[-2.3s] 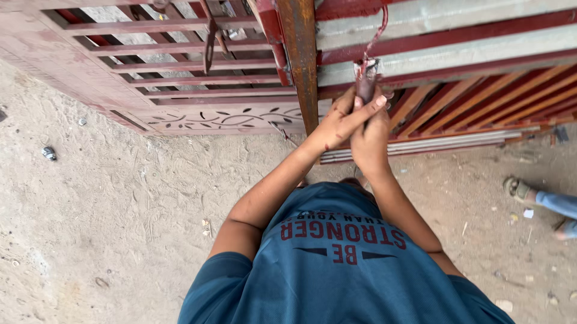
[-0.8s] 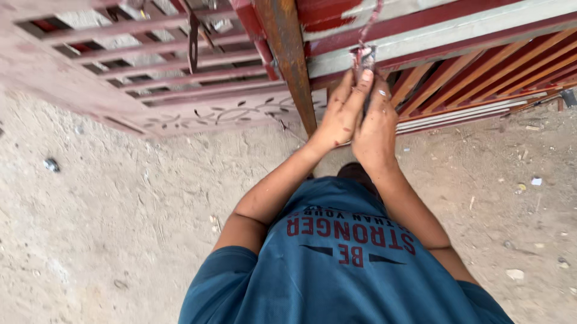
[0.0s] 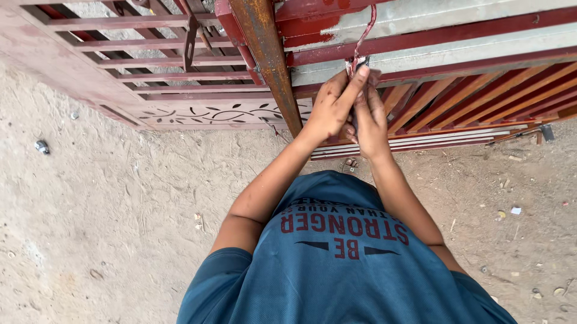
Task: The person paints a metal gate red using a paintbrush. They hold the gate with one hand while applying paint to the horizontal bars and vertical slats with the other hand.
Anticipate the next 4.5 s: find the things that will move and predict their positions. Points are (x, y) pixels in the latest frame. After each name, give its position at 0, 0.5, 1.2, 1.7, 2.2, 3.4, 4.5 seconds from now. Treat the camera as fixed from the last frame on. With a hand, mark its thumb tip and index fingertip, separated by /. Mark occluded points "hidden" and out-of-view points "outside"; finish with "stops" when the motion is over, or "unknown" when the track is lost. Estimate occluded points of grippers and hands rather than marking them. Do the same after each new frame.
small paint roller with maroon handle: (358, 63) (363, 66) (370, 77) (382, 74) (395, 63) (408, 48) (476, 47)
left hand: (358, 77)/(363, 85) (362, 102)/(365, 69) (369, 103)/(376, 72) (381, 97)/(390, 66) (394, 91)/(402, 57) (405, 57)/(397, 67) (460, 61)/(473, 32)
right hand: (364, 98)/(354, 82) (365, 99)/(361, 87) (371, 100)/(367, 87) (385, 94)/(378, 83) (398, 88)/(386, 83) (418, 70)/(412, 59) (467, 66)/(455, 53)

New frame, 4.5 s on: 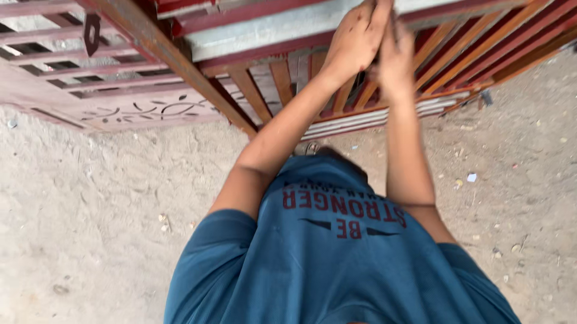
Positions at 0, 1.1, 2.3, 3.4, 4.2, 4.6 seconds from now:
small paint roller with maroon handle: (389, 11) (366, 18) (386, 16) outside (372, 12) (345, 18)
left hand: (378, 27)/outside (367, 34)/(368, 21) (389, 35)/(394, 3) (412, 22)/outside (374, 16)/(372, 37) (344, 42)/(351, 10)
right hand: (382, 30)/(372, 19) (374, 38)/(369, 26) (391, 34)/(388, 21) (416, 25)/(409, 15) (377, 37)/(367, 23) (345, 42)/(344, 24)

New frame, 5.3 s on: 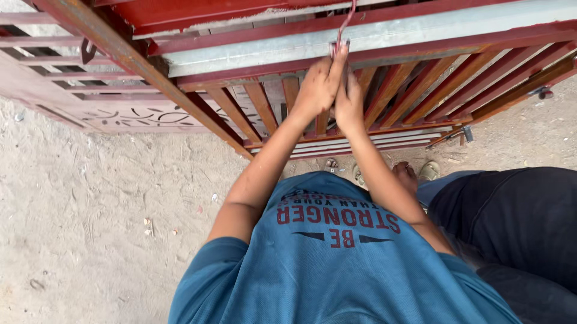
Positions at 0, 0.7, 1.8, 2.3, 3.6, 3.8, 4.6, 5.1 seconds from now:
small paint roller with maroon handle: (339, 48) (354, 33) (410, 19) (411, 18) (391, 31) (394, 37) (392, 48) (404, 35)
left hand: (337, 69)/(345, 43) (350, 62)/(359, 31) (408, 44)/(414, 23) (411, 31)/(404, 47) (391, 52)/(396, 32) (395, 55)/(405, 28) (391, 64)/(398, 47) (400, 62)/(409, 34)
right hand: (341, 65)/(337, 53) (354, 64)/(346, 56) (404, 56)/(393, 59) (412, 54)/(401, 53) (392, 64)/(386, 65) (396, 59)/(390, 56) (398, 64)/(396, 53) (405, 67)/(399, 61)

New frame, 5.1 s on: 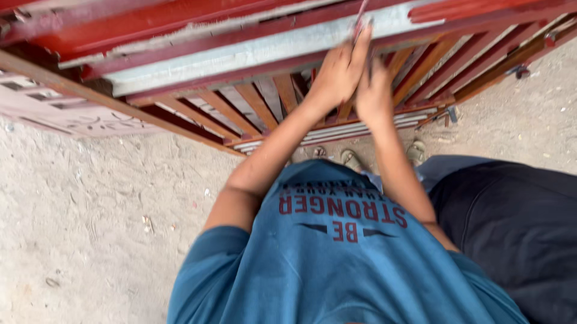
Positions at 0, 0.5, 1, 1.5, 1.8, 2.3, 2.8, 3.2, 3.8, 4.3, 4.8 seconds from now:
small paint roller with maroon handle: (360, 27) (386, 10) (390, 14) (381, 36) (399, 9) (384, 46) (360, 54) (317, 58) (373, 23) (446, 20) (458, 30)
left hand: (359, 55)/(364, 26) (378, 43)/(388, 14) (383, 44)/(393, 15) (381, 57)/(393, 27) (388, 23)/(388, 37) (372, 63)/(373, 40) (258, 106)/(251, 97) (256, 95)/(253, 94) (264, 93)/(259, 89) (279, 86)/(262, 56) (282, 72)/(265, 54)
right hand: (362, 61)/(358, 54) (377, 54)/(371, 54) (383, 53)/(378, 53) (387, 55)/(387, 46) (392, 50)/(391, 46) (376, 75)/(380, 69) (357, 71)/(376, 46) (325, 78)/(332, 46) (366, 58)/(384, 20) (444, 57)/(454, 19) (463, 59)/(448, 48)

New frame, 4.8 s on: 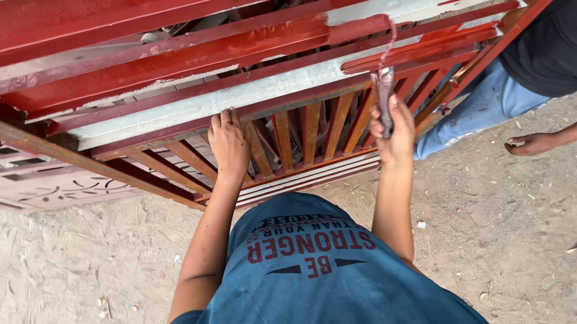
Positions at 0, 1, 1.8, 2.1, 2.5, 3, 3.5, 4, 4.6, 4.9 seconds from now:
small paint roller with maroon handle: (383, 77) (488, 50) (554, 40) (519, 44) (479, 51) (443, 59) (374, 63) (364, 77) (361, 68) (352, 86)
left hand: (246, 123)/(230, 108) (243, 123)/(228, 111) (242, 123)/(226, 111) (242, 124)/(225, 112) (241, 120)/(225, 113) (245, 121)/(226, 113) (249, 118)/(231, 110) (247, 117)/(232, 118) stops
right hand: (392, 98)/(379, 92) (503, 53)/(480, 64) outside/(560, 30) (536, 30)/(513, 51) (489, 52)/(475, 70) (455, 66)/(443, 82) (375, 78)/(368, 83) (364, 85)/(365, 93) (353, 87)/(360, 92) (344, 105)/(342, 108)

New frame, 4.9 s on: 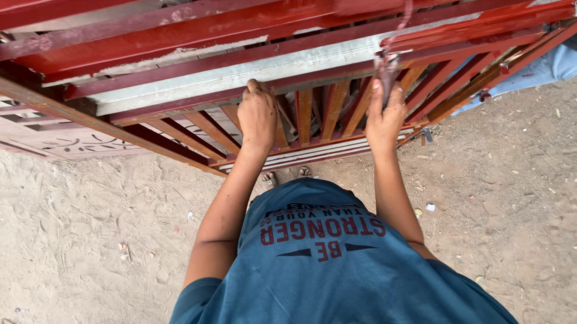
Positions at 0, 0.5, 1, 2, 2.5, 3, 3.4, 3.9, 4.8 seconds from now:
small paint roller with maroon handle: (388, 63) (352, 60) (347, 48) (362, 69) (349, 51) (325, 60) (334, 63) (351, 56) (305, 58)
left hand: (264, 91)/(254, 92) (273, 88)/(263, 95) (278, 84)/(272, 90) (274, 82)/(270, 78) (268, 94)/(266, 69) (258, 100)/(236, 77) (241, 114)/(221, 83) (240, 94)/(236, 78) (243, 105)/(224, 75)
right hand: (375, 84)/(372, 86) (347, 75)/(353, 77) (336, 77)/(344, 82) (360, 84)/(363, 101) (341, 73)/(351, 91) (317, 76)/(335, 88) (325, 80)/(341, 98) (343, 73)/(354, 96) (296, 77)/(316, 96)

